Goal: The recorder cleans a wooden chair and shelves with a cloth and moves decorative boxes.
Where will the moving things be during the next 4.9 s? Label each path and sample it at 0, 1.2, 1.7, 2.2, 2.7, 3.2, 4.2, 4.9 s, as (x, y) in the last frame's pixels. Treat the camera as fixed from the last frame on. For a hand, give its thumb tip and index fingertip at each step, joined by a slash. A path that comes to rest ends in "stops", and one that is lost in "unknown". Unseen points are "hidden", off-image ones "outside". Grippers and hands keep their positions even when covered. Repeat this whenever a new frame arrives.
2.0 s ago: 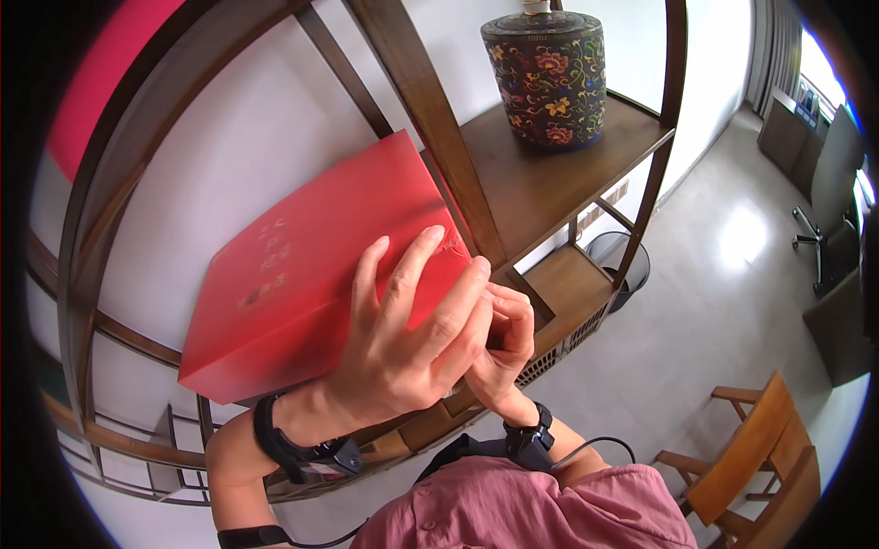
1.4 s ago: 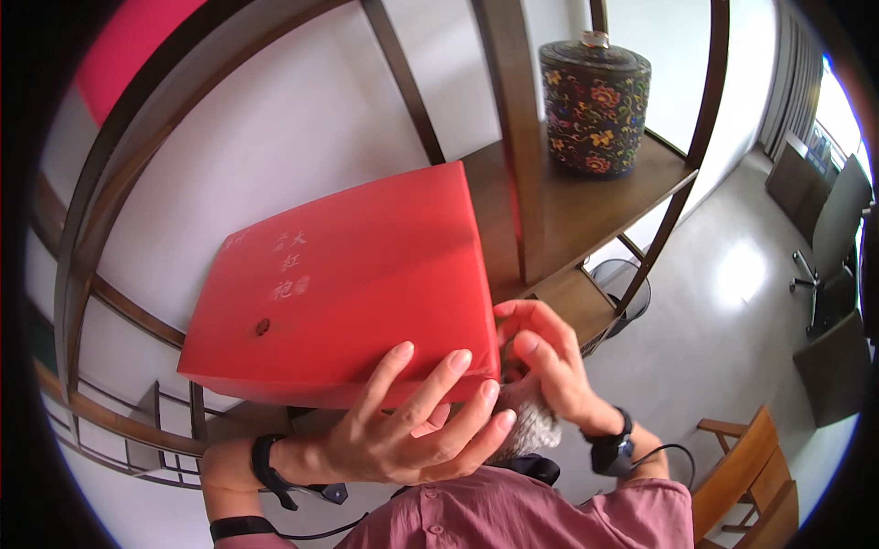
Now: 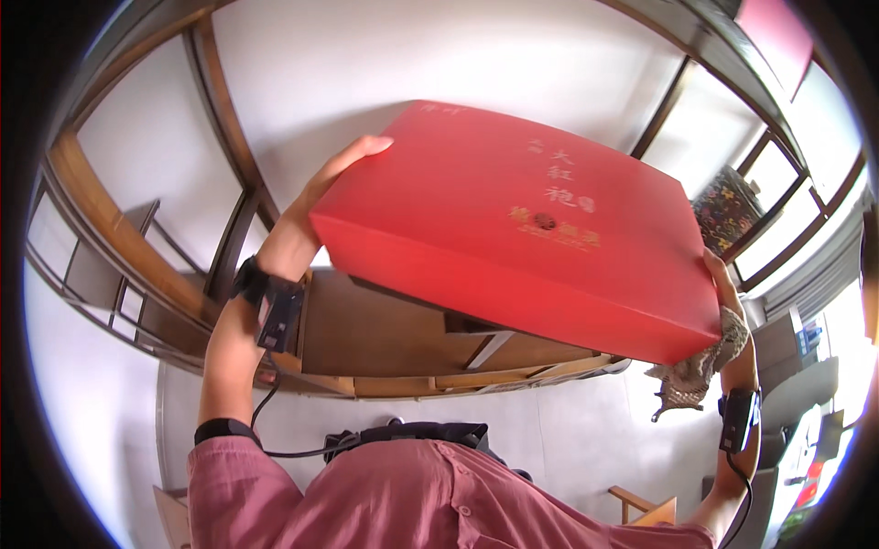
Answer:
red tea gift box lid: (529, 226) (543, 362) (692, 472) outside outside outside outside outside
grey cleaning cloth: (698, 368) (671, 464) outside outside outside outside outside outside
left hand: (384, 139)/(412, 163) (309, 345)/(368, 324) (611, 397)/(596, 343) (738, 489)/(727, 487) (728, 521)/(718, 523) (706, 521)/(691, 523) outside outside
right hand: (710, 241)/(674, 247) (704, 414)/(682, 392) (751, 521)/(741, 503) outside outside outside outside outside

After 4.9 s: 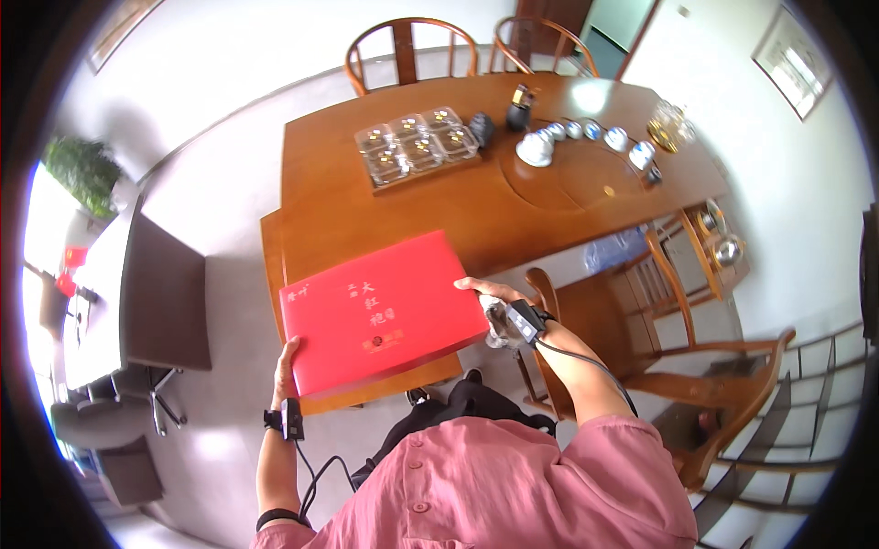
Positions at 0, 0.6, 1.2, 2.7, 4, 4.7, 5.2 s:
red tea gift box lid: (382, 313) (401, 253) (409, 250) (412, 236) (252, 236) (200, 324) (232, 286)
grey cleaning cloth: (500, 323) (429, 186) (397, 189) (509, 193) stops
left hand: (299, 336)/(312, 332) (337, 289)/(347, 289) (364, 279)/(370, 286) (338, 232)/(347, 256) (234, 361)/(233, 352) (237, 378)/(226, 379) (244, 367)/(227, 366)
right hand: (477, 304)/(465, 287) (450, 177)/(455, 183) (410, 224)/(405, 208) (452, 160)/(462, 190) (430, 243)/(430, 231) (465, 275)/(441, 273) (451, 260)/(443, 250)

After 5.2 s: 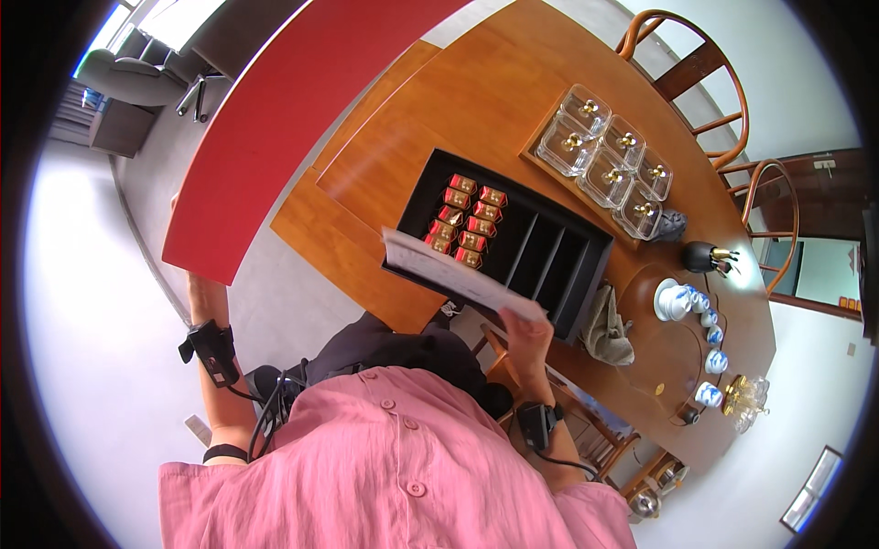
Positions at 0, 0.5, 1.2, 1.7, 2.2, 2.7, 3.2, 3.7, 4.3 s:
red tea gift box lid: (282, 117) (298, 126) (287, 141) (274, 153) (272, 152) (274, 151) (280, 150) (312, 135) (313, 128)
white printed paper sheet: (460, 277) (536, 264) (490, 264) stops
gold and red tea packet: (450, 215) (450, 215) (452, 215) (455, 211) (456, 212) (451, 208) (508, 233) (505, 295) (483, 373)
left hand: (219, 222)/(209, 199) (212, 222)/(201, 200) (203, 251)/(188, 232) (201, 257)/(188, 240) (194, 260)/(187, 241) (198, 254)/(185, 237) (200, 244)/(195, 227) (213, 225)/(205, 207) (200, 221)/(204, 206)
right hand: (499, 313)/(504, 300) (594, 276)/(612, 264) (449, 235)/(454, 217) (452, 221)/(457, 208) (450, 216)/(462, 212) (450, 211)/(451, 211) (548, 222)/(539, 224) (559, 301)/(561, 293) (523, 392)/(535, 390)

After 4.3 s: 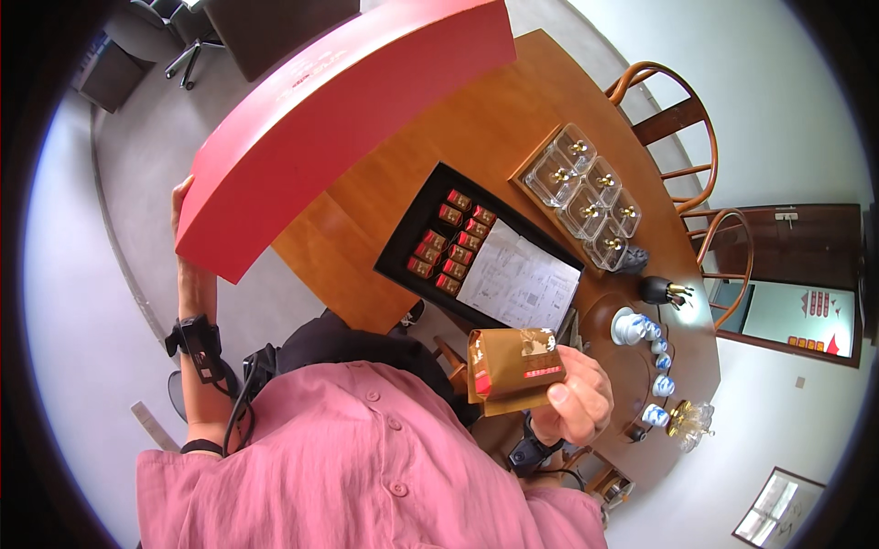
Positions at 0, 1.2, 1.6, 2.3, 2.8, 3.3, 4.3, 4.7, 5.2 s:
red tea gift box lid: (330, 117) (326, 124) (320, 125) (314, 131) (308, 133) (300, 132) (304, 135) (299, 135) (294, 135)
gold and red tea packet: (515, 368) (465, 227) (454, 226) (503, 219) (464, 233) (450, 223) stops
left hand: (193, 191)/(199, 174) (182, 187)/(203, 178) (174, 200)/(195, 192) (174, 200)/(194, 192) (172, 201)/(190, 193) stops
right hand: (538, 387)/(552, 384) (491, 227)/(488, 228) (475, 224)/(475, 223) (493, 224)/(507, 218) (464, 242)/(469, 224) (453, 230)/(458, 213) (456, 238)/(459, 220) (457, 239)/(463, 221) (448, 236)/(454, 215)

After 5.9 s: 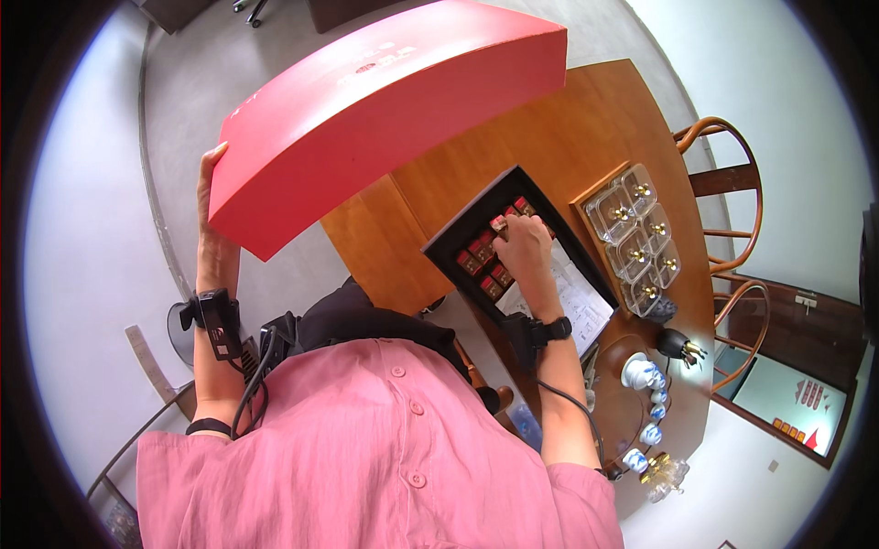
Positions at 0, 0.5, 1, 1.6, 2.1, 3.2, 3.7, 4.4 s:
red tea gift box lid: (378, 107) (368, 106) (374, 110) (372, 110) hidden (360, 114) stops
gold and red tea packet: (501, 226) (506, 228) (510, 229) (523, 225) (519, 226) stops
right hand: (503, 241)/(510, 225) (507, 242)/(518, 222) (508, 240)/(521, 217) (523, 234)/(532, 227) (519, 234)/(532, 218) (522, 232)/(528, 215) (512, 233)/(520, 217) (513, 234)/(525, 222)

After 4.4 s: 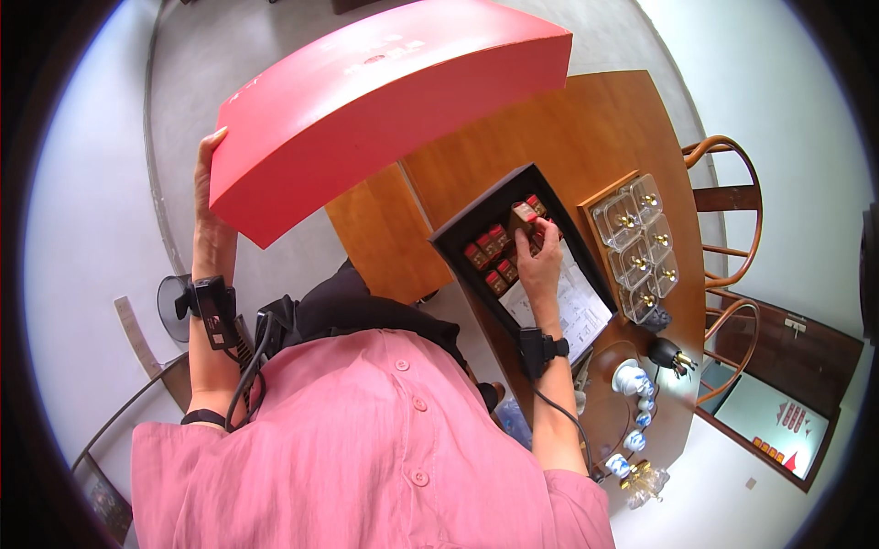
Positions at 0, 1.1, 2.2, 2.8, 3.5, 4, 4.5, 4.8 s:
red tea gift box lid: (382, 99) (369, 104) (362, 105) (430, 116) (585, 207) (538, 136) (568, 208) (570, 260)
white printed paper sheet: (566, 302) (566, 302) (566, 302) (566, 302) (550, 313) (578, 325) (531, 295) hidden
left hand: (219, 132)/(241, 128) (212, 145)/(234, 140) (208, 147)/(228, 142) (253, 119)/(284, 123) (468, 62)/(471, 88) (357, 30)/(379, 48) (446, 88)/(449, 111) (538, 164)/(526, 175)
right hand: (521, 231)/(534, 221) (533, 229)/(541, 222) (519, 234)/(532, 216) (527, 248)/(526, 230) (566, 350)/(563, 354) (583, 377)/(582, 380) (622, 350)/(603, 325) (621, 372)/(607, 347)

